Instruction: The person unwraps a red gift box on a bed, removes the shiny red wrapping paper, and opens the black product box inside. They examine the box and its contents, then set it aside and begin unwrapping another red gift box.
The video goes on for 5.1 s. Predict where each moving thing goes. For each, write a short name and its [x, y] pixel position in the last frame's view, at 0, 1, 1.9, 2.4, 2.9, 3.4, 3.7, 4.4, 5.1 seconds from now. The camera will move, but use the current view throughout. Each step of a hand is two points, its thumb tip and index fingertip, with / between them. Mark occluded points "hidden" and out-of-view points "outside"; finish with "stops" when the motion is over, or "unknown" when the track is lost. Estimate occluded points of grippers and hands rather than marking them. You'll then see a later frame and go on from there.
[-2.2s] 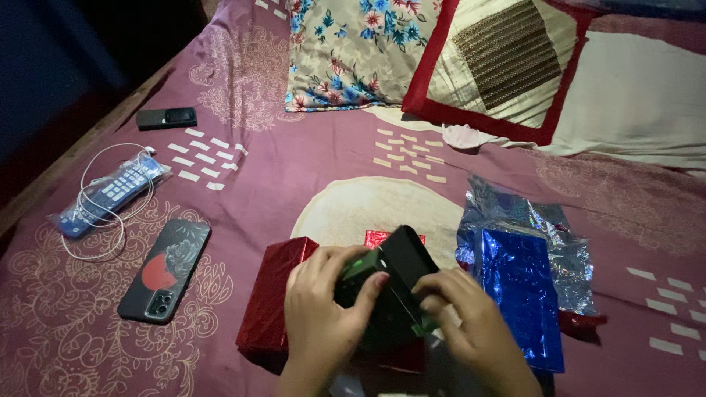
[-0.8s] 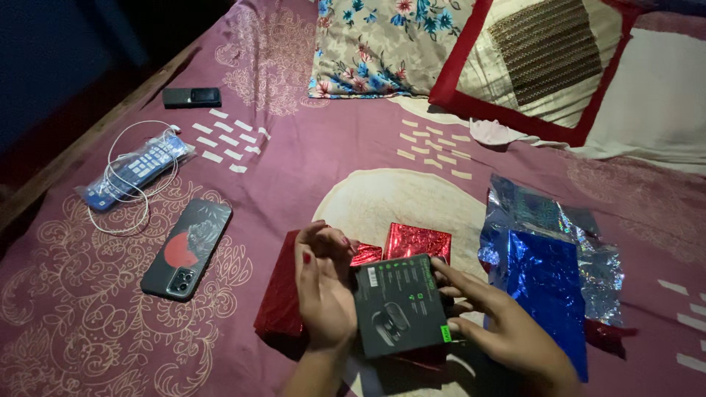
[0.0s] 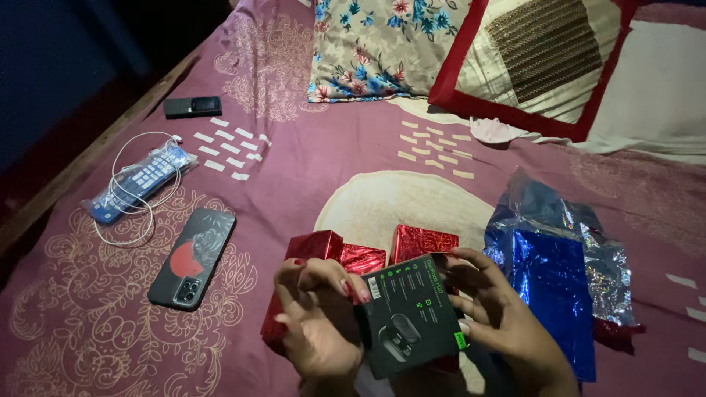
black earbuds box: [410, 314] [424, 317] [432, 287] [438, 260] [445, 259] [439, 271] [447, 279] [452, 292] [448, 286]
left hand: [280, 317]/[301, 258] [359, 323]/[356, 277] [413, 275]/[377, 229] [408, 299]/[425, 295] [407, 288]/[345, 217] [406, 302]/[371, 215] [410, 307]/[392, 224] [415, 317]/[396, 226] [393, 262]/[394, 222]
right hand: [459, 326]/[455, 253] [456, 303]/[452, 248] [479, 279]/[477, 254] [475, 276]/[474, 250] [501, 262]/[486, 249] [467, 303]/[471, 273] [474, 300]/[471, 258] [501, 288]/[471, 263] [520, 275]/[485, 260]

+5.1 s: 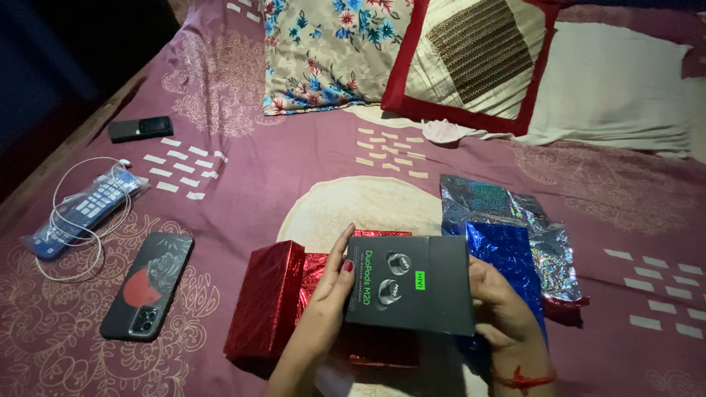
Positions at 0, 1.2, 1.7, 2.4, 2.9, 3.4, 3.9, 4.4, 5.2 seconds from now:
black earbuds box: [406, 283] [394, 286] [362, 300] [347, 299] [333, 322] [390, 351] [419, 349] [401, 340] [391, 362]
black inner tray: hidden hidden [429, 297] [420, 291] [287, 205] [402, 278] [420, 283] [418, 271] [408, 277]
green-bordered warranty card: hidden hidden hidden hidden [254, 252] [312, 246] [312, 246] [318, 245] [407, 260]
white leaflet: hidden hidden hidden hidden hidden [314, 287] [314, 287] [334, 288] [407, 315]
green-bordered Mivi logo card: hidden hidden hidden hidden hidden [305, 301] [305, 301] [333, 305] [411, 336]
left hand: [351, 266]/[350, 227] [378, 293]/[339, 224] [425, 334]/[402, 255] [394, 315]/[380, 240] [288, 281]/[308, 238] [352, 272]/[381, 274] [360, 267]/[402, 267] [321, 309]/[330, 242] [373, 306]/[403, 278]
right hand: [470, 264]/[439, 255] [452, 271]/[441, 246] [428, 284]/[422, 263] [446, 271]/[437, 257] [432, 274]/[431, 230] [455, 281]/[440, 225] [439, 269]/[431, 260] [439, 254]/[436, 248] [468, 251]/[443, 240]

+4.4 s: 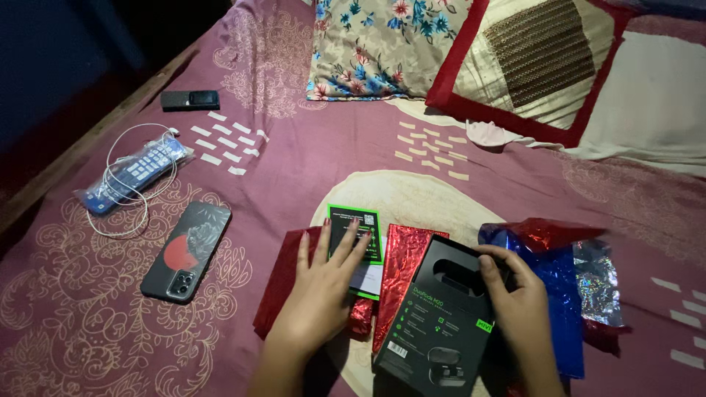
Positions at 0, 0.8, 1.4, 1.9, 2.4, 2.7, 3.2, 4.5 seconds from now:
black earbuds box: [432, 340] [423, 360] [417, 354] [440, 345] [416, 320] [411, 320] [387, 317] [370, 304]
black inner tray: [458, 273] [448, 278] [440, 282] [491, 319] [469, 303] [463, 299] [454, 304] [433, 287]
green-bordered warranty card: [354, 234] [449, 260] [518, 237] [479, 263] [475, 262] [480, 258] [479, 255] [482, 251]
white leaflet: [366, 278] [443, 316] [470, 258] [466, 308] [456, 301] [457, 298] [449, 285] [448, 285]
green-bordered Mivi logo card: [364, 294] [448, 338] hidden hidden hidden hidden hidden [431, 272]
left hand: [351, 297]/[368, 232] [409, 302]/[444, 278] [415, 306]/[388, 226] [450, 389]/[428, 283] [413, 368]/[418, 262] [407, 367]/[414, 260] [442, 356]/[412, 247] [438, 333]/[402, 228]
right hand: [478, 259]/[475, 252] [514, 260]/[484, 245] [534, 262]/[572, 241] [497, 278]/[511, 243] [487, 275]/[508, 240] [495, 275]/[514, 241] [492, 270]/[505, 235] [517, 261]/[528, 234]

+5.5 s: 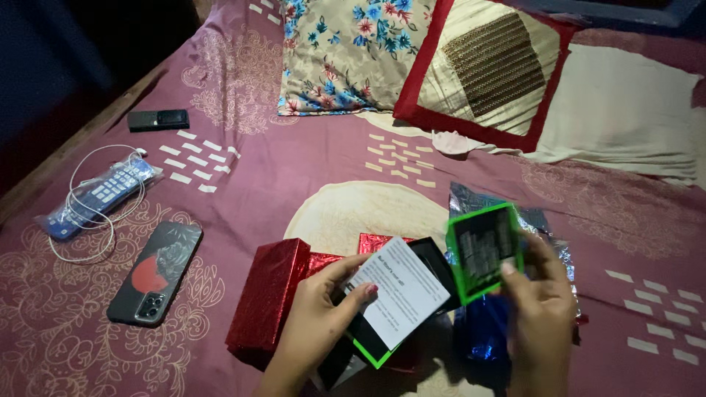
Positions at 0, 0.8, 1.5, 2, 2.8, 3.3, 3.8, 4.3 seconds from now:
green-bordered warranty card: [485, 251] [492, 260] [455, 268] [506, 248] [509, 247] [433, 273] [462, 267] [491, 263]
white leaflet: [395, 291] [445, 278] [459, 248] [492, 232] [505, 206] [417, 321] [411, 308] [398, 287]
green-bordered Mivi logo card: [373, 342] [389, 307] [398, 264] [399, 267] [407, 284] [386, 259] [385, 262] [377, 252]
left hand: [374, 288]/[374, 259] [370, 286]/[372, 252] [383, 289]/[367, 235] [371, 282]/[364, 239] [363, 294]/[375, 265] [397, 299]/[394, 297] [395, 298]/[383, 308] [373, 273]/[375, 280]
right hand: [505, 268]/[518, 236] [506, 271]/[515, 244] [466, 278]/[467, 257] [516, 266]/[557, 226] [519, 268]/[552, 233] [459, 282]/[463, 261] [478, 275]/[480, 266] [509, 265]/[518, 256]

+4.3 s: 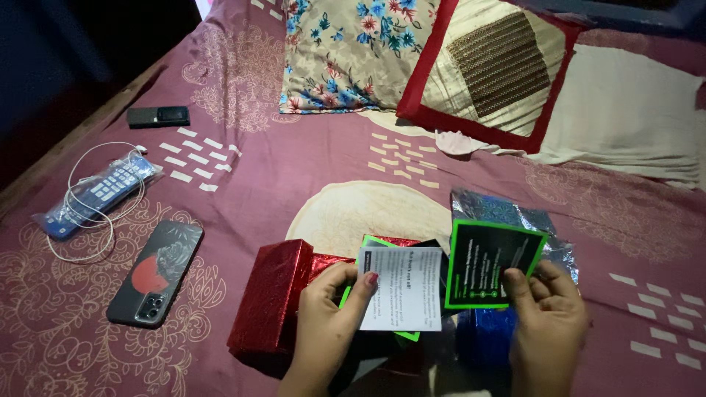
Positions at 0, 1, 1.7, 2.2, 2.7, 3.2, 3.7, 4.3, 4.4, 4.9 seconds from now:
black earbuds box: [364, 353] [364, 353] [364, 353] [364, 353] [353, 314] [349, 315] [351, 316] [350, 313] stops
black inner tray: [432, 276] [432, 276] [432, 276] [432, 276] [440, 290] [434, 293] [445, 305] [442, 295] stops
green-bordered warranty card: [493, 265] [425, 282] [391, 302] [477, 261] [444, 279] [426, 283] [439, 301] [431, 294] stops
white leaflet: [399, 289] [375, 288] hidden hidden hidden [426, 240] [438, 260] hidden hidden hidden
green-bordered Mivi logo card: [377, 254] [399, 248] hidden hidden hidden hidden hidden hidden hidden hidden
left hand: [374, 275]/[376, 282] [385, 294]/[373, 251] [363, 321]/[368, 271] [404, 323]/[354, 241] [419, 337]/[390, 253] [422, 337]/[382, 251] [423, 355]/[407, 269] [419, 343]/[397, 265] [419, 344]/[396, 265] [413, 341]/[394, 264]
right hand: [511, 267]/[520, 258] [446, 284]/[456, 256] [408, 325]/[415, 267] [498, 268]/[511, 238] [460, 270]/[465, 240] [449, 279]/[450, 243] [445, 277]/[458, 235] [465, 265]/[447, 244] [462, 267]/[450, 244] [459, 284]/[460, 263]

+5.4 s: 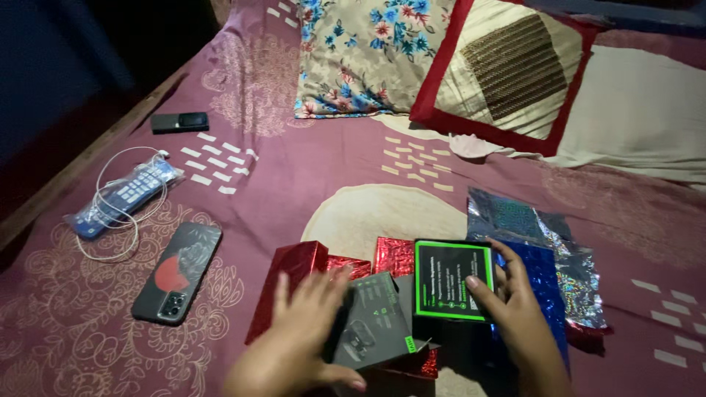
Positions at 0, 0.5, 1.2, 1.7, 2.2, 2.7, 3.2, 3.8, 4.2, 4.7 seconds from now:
black earbuds box: [370, 322] [362, 332] [357, 354] [330, 317] [344, 320] [348, 322] [354, 313] [378, 310] [400, 309] [403, 293]
black inner tray: [453, 285] [431, 288] [421, 292] [403, 303] [415, 302] [406, 309] [420, 295] [429, 291] hidden hidden
green-bordered warranty card: [453, 281] [432, 287] [424, 292] [405, 322] [418, 314] [407, 311] [425, 294] hidden hidden hidden
left hand: [359, 390]/[345, 267] [399, 314]/[367, 256] [366, 282]/[365, 272] [341, 270]/[343, 253] [361, 274]/[370, 247] [329, 257]/[337, 247] [266, 262]/[285, 244] [254, 279]/[282, 262] [369, 265]/[363, 233] [393, 296]/[374, 240]
right hand: [470, 277]/[487, 240] [449, 287]/[467, 240] [442, 297]/[463, 248] [431, 336]/[462, 280] [439, 319]/[459, 259] [418, 310]/[433, 259] [435, 281]/[438, 245] [424, 307]/[411, 272] [427, 326]/[420, 274] [427, 304]/[437, 248]

